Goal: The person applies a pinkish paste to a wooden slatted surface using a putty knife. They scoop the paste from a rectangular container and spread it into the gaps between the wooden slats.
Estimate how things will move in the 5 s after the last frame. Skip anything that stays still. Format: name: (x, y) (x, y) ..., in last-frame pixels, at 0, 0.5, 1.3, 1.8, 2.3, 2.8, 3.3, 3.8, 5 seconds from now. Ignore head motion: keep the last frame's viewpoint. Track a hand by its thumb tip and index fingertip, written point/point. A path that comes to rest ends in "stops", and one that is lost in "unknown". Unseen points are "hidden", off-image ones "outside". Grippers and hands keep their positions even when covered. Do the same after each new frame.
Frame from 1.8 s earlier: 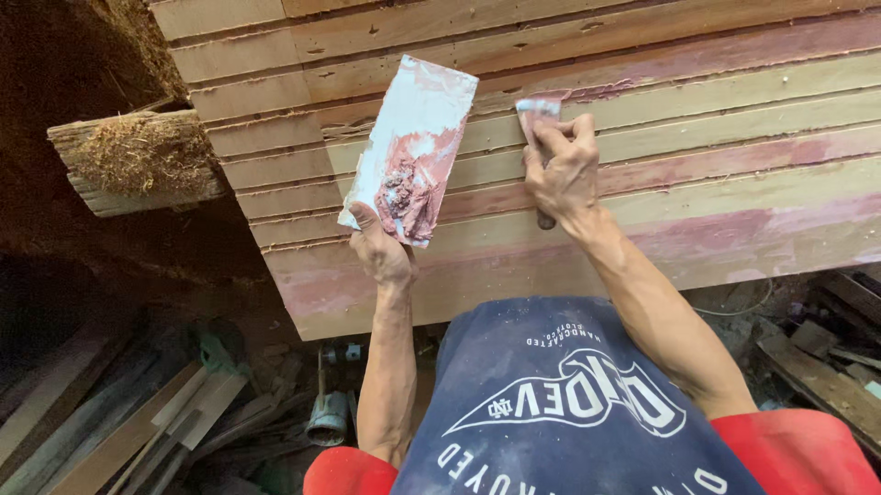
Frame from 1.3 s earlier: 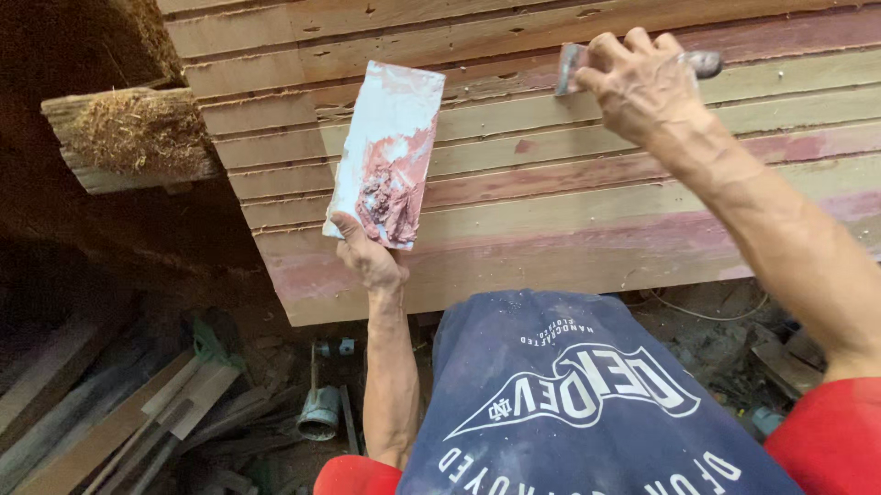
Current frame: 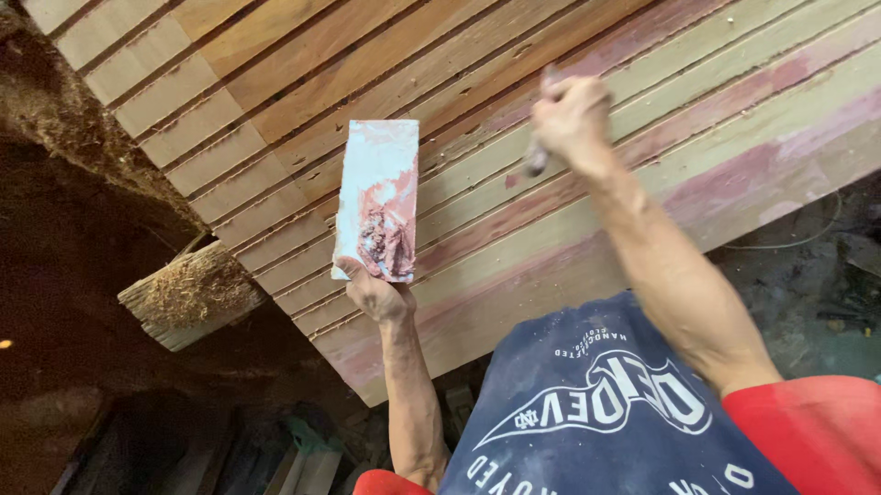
white rectangular board with pink paste: (377, 201) (364, 209) (366, 221) (364, 227) (360, 234) (351, 234) (376, 216) (347, 171) (337, 213)
putty knife: (544, 121) (557, 131) (527, 147) (511, 152) (520, 162) (548, 104) (649, 26) (549, 145) (431, 208)
left hand: (335, 262)/(350, 224) (325, 276)/(341, 242) (332, 287)/(350, 254) (331, 294)/(357, 264) (328, 303)/(344, 264) (324, 306)/(338, 271) (349, 287)/(366, 254) (327, 260)/(343, 220) (308, 291)/(322, 250)
right hand: (544, 97)/(540, 119) (553, 130)/(549, 111) (525, 127)/(525, 120) (508, 165)/(497, 143) (510, 168)/(504, 145) (533, 117)/(508, 118) (641, 47)/(602, 37) (559, 142)/(547, 106) (427, 185)/(460, 146)

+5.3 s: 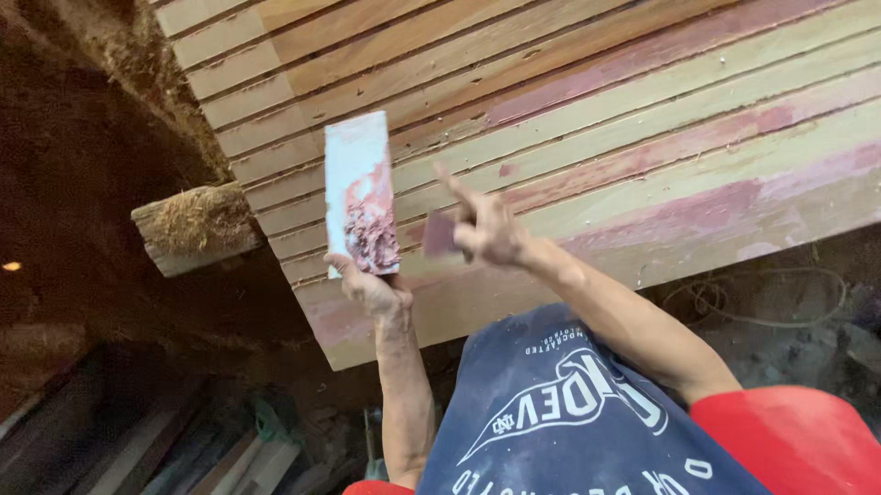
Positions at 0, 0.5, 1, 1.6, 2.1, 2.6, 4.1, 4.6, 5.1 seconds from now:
white rectangular board with pink paste: (361, 194) (377, 191) (426, 188) (394, 211) (402, 202) (418, 194) (337, 215) (343, 249) (344, 237)
putty knife: (457, 235) (506, 255) (506, 216) (560, 155) (580, 147) (622, 123) (453, 170) (477, 160) (497, 185)
left hand: (327, 258)/(346, 230) (331, 254)/(355, 225) (388, 247)/(411, 225) (357, 272)/(369, 243) (360, 258)/(374, 237) (377, 245)/(396, 225) (302, 276)/(326, 250) (312, 306)/(333, 280) (312, 297)/(337, 271)
right hand: (466, 236)/(442, 168) (497, 259)/(451, 230) (514, 228)/(488, 228) (556, 157)/(549, 135) (573, 153)/(571, 131) (614, 124)/(612, 108) (442, 148)/(442, 155) (474, 170)/(467, 148) (486, 169)/(479, 156)

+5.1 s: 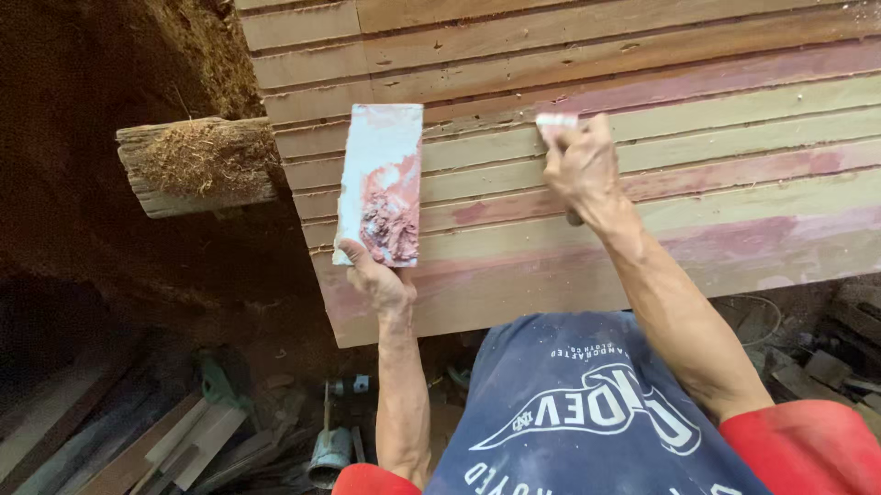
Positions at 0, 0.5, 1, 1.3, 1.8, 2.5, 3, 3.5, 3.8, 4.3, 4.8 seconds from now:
white rectangular board with pink paste: (381, 184) (426, 155) (426, 173) (377, 165) (377, 170) (382, 171) (381, 176) (368, 179) (371, 192) (386, 179) (306, 253)
putty knife: (564, 162) (491, 203) (511, 208) (558, 149) (554, 160) (517, 170) (516, 176) (580, 110) (644, 94) (448, 216) (372, 273)
left hand: (339, 248)/(360, 222) (375, 205)/(407, 215) (371, 222)/(402, 217) (323, 225)/(357, 208) (319, 223)/(352, 204) (332, 232)/(361, 211) (333, 238)/(358, 212) (323, 246)/(345, 217) (328, 256)/(351, 227) (337, 247)/(361, 213) (264, 312)/(313, 326)
right hand: (557, 142)/(552, 126) (502, 218)/(483, 205) (500, 221)/(469, 220) (550, 153)/(545, 135) (547, 153)/(539, 134) (508, 166)/(507, 141) (508, 168)/(503, 147) (559, 148)/(539, 122) (630, 116)/(604, 103) (451, 238)/(441, 227) (403, 274)/(372, 289)

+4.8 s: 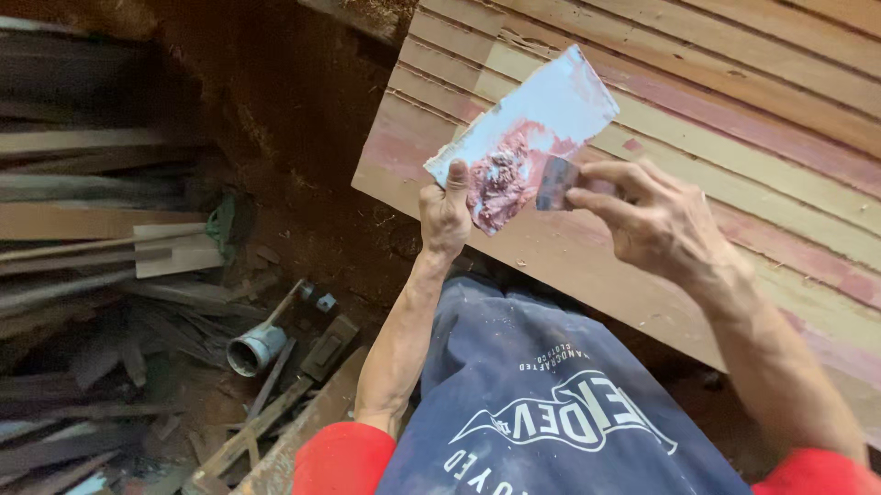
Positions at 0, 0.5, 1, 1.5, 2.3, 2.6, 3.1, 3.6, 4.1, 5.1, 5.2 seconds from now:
white rectangular board with pink paste: (523, 138) (514, 145) (429, 63) (445, 4) outside outside (436, 10) (428, 8) (431, 2) (460, 22) (489, 51)
putty knife: (581, 188) (615, 214) (616, 139) (574, 136) (548, 128) (544, 115) (529, 111) (633, 122) (563, 133) (512, 105) (511, 120)
left hand: (456, 165)/(467, 210) (451, 179)/(461, 185) (354, 75)/(388, 67) outside/(403, 18) outside/(382, 3) (342, 2)/(383, 11) (357, 13)/(390, 22) (350, 10)/(385, 21) outside/(392, 8) (382, 21)/(420, 30) (412, 45)/(446, 59)
right hand: (604, 207)/(576, 200) (599, 233)/(567, 208) (607, 145)/(623, 122) (578, 119)/(597, 108) (543, 118)/(553, 97) (539, 102)/(543, 84) (523, 97)/(527, 73) (605, 113)/(597, 109) (562, 124)/(571, 103) (508, 117)/(513, 82) (505, 138)/(509, 111)

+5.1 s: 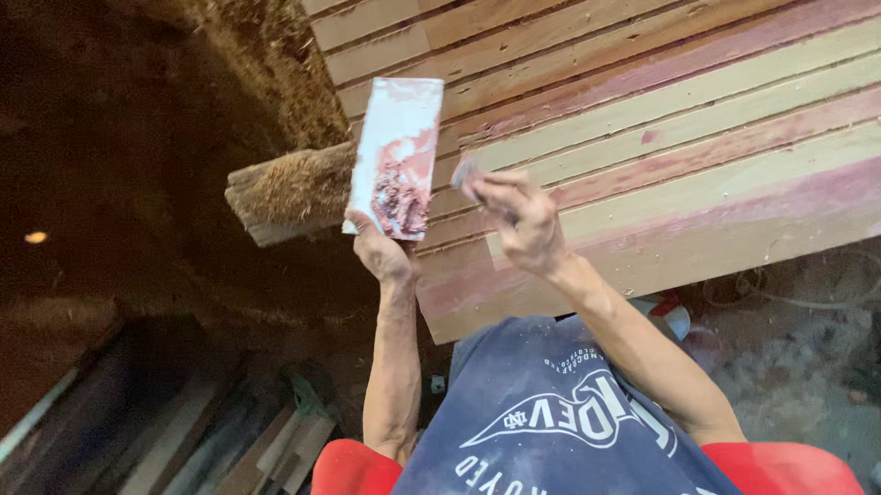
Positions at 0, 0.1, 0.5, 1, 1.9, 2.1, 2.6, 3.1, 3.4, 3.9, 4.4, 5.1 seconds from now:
white rectangular board with pink paste: (396, 158) (431, 155) (461, 151) (495, 194) (321, 216) (298, 223) (276, 218) (291, 215) (296, 213) (293, 207) (274, 201) (277, 206)
putty knife: (486, 194) (494, 205) (568, 228) (575, 237) (495, 182) (463, 154) (449, 156) (465, 141) (510, 119) (429, 187) (422, 180) (454, 163)
left hand: (346, 212)/(372, 183) (378, 206)/(405, 184) (413, 249)/(428, 201) (429, 247)/(461, 225) (266, 278)/(295, 241) (237, 275)/(272, 241) (218, 268)/(254, 237) (236, 264)/(273, 236) (240, 261)/(273, 235) (232, 251)/(270, 228) (212, 251)/(247, 216) (220, 258)/(252, 225)
right hand: (489, 201)/(474, 181) (500, 216)/(488, 202) (565, 239)/(560, 227) (584, 251)/(561, 251) (496, 192)/(489, 172) (462, 161)/(459, 139) (447, 165)/(439, 144) (460, 157)/(435, 148) (500, 139)/(477, 125) (424, 182)/(419, 156) (428, 162)/(429, 169) (456, 174)/(444, 154)

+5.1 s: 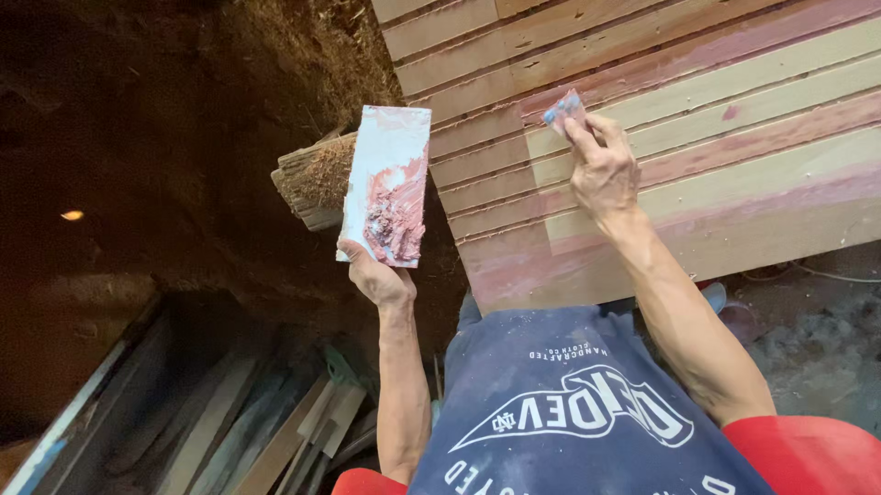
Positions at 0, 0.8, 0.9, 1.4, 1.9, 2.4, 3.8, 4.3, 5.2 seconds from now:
white rectangular board with pink paste: (385, 186) (400, 196) (403, 194) (408, 197) (440, 192) (545, 144) (578, 158) stops
putty knife: (577, 132) (566, 145) (559, 165) (574, 135) (752, 59) (682, 154) (629, 198) (653, 160) (757, 156)
left hand: (338, 244)/(354, 207) (358, 254)/(372, 217) (360, 255)/(373, 218) (365, 258)/(387, 222) (398, 252)/(414, 216) (486, 198)/(499, 172) (577, 170)/(577, 166) (474, 203)/(493, 207) (414, 232)/(414, 220)
right hand: (577, 144)/(566, 123) (559, 148)/(555, 131) (550, 159)/(546, 147) (566, 147)/(543, 132) (733, 86)/(692, 74) (689, 152)/(673, 131) (626, 190)/(608, 181) (651, 146)/(639, 133) (743, 169)/(758, 146)

